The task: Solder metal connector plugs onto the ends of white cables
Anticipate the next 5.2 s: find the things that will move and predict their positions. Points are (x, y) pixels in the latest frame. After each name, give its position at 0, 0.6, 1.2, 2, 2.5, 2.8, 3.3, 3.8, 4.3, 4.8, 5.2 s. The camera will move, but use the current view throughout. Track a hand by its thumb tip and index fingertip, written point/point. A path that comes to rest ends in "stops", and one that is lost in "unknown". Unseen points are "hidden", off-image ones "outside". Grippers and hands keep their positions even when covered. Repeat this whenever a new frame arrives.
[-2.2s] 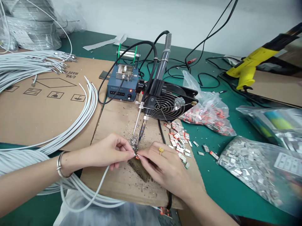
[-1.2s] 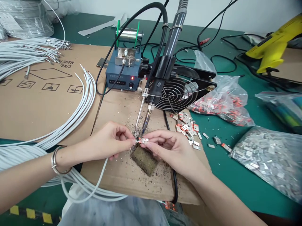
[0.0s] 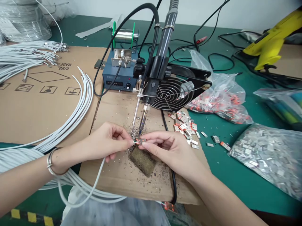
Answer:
white cable: (97, 179) (83, 208) hidden outside (135, 196) (82, 209) (95, 180) (95, 180) (96, 179) (96, 181) (88, 218)
metal USB plug with orange insert: (141, 142) (142, 165) hidden hidden (153, 199) (146, 167) (141, 139) (142, 138) (142, 138) (141, 140) (150, 171)
left hand: (135, 143)/(130, 147) (132, 172)/(133, 171) unknown
right hand: (141, 145)/(138, 140) (141, 170)/(140, 164) unknown

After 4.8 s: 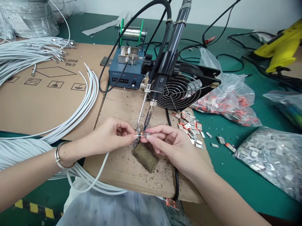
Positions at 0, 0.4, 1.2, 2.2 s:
white cable: (100, 173) (92, 205) outside (100, 174)
metal USB plug with orange insert: (146, 135) (155, 165) (157, 194) (147, 135)
left hand: (139, 137)/(137, 141) (144, 169)/(143, 170) (146, 198)/(147, 201) (139, 135)/(138, 141)
right hand: (145, 136)/(145, 133) (156, 166)/(153, 164) (157, 201)/(155, 189) (146, 136)/(145, 133)

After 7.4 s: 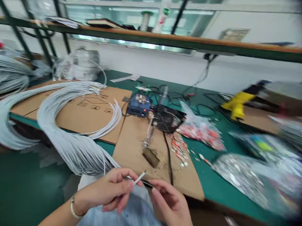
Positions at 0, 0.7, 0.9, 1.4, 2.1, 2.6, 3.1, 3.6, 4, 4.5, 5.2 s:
white cable: (138, 180) (111, 182) (111, 182) (116, 188) (113, 180) (115, 176) (113, 175) (115, 176) (117, 175) (133, 186) (125, 163)
left hand: (134, 180)/(138, 187) (150, 219)/outside (147, 216)/outside (155, 214)/outside (145, 199)/(139, 213) (145, 200)/(133, 212) (145, 202)/(145, 210) (149, 203)/(148, 213) (153, 201)/(152, 211) (141, 172)/(137, 177) (144, 143)/(142, 147)
right hand: (152, 190)/(147, 186) (189, 207)/(184, 221) (153, 223)/(153, 221) (157, 210)/(157, 223) (145, 206)/(144, 200) (145, 201)/(147, 206) (146, 202)/(146, 198) (152, 201)/(153, 208) (154, 196)/(157, 204) (195, 162)/(191, 160) (175, 151)/(177, 155)

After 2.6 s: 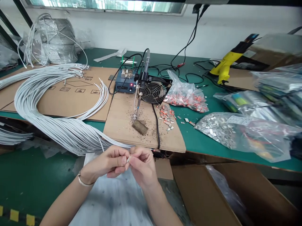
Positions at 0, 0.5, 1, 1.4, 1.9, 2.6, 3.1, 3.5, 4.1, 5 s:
white cable: (102, 145) (101, 145) (104, 145) (106, 145) (122, 150) (115, 135) (115, 130) (117, 128) stops
metal USB plug with orange insert: hidden hidden hidden hidden hidden (163, 119) (140, 113) stops
left hand: (130, 157)/(122, 168) (131, 159)/(132, 165) (135, 159)/(135, 167) (140, 158)/(140, 166) (128, 139)/(126, 144) (132, 116)/(132, 120) (136, 113)/(138, 117) (136, 112)/(138, 115) stops
right hand: (129, 158)/(133, 162) (133, 160)/(133, 157) (138, 158)/(138, 162) (140, 155)/(143, 160) (179, 122)/(176, 122) (162, 118)/(164, 121) (139, 112)/(139, 113) stops

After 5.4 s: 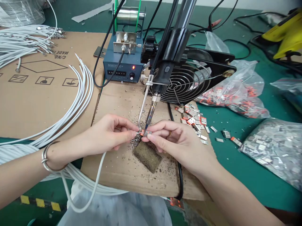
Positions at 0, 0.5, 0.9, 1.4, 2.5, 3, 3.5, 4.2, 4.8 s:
left hand: (138, 133)/(138, 136) (138, 134)/(137, 139) (136, 135)/(133, 137) (138, 136)/(134, 139) stops

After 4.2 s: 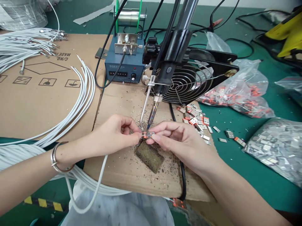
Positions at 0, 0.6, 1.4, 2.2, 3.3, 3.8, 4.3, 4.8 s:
white cable: (101, 176) (101, 176) (101, 178) (101, 178) (151, 207) (118, 214) (118, 214) hidden
metal USB plug with orange insert: (149, 135) (148, 135) (149, 137) (149, 137) (167, 208) (176, 225) hidden hidden
white cable: hidden hidden hidden hidden hidden (57, 125) hidden outside
left hand: (142, 137)/(137, 139) (141, 138)/(137, 140) (142, 138)/(138, 141) (142, 139)/(138, 141) (140, 223)/(141, 218) (53, 119)/(58, 122) unknown

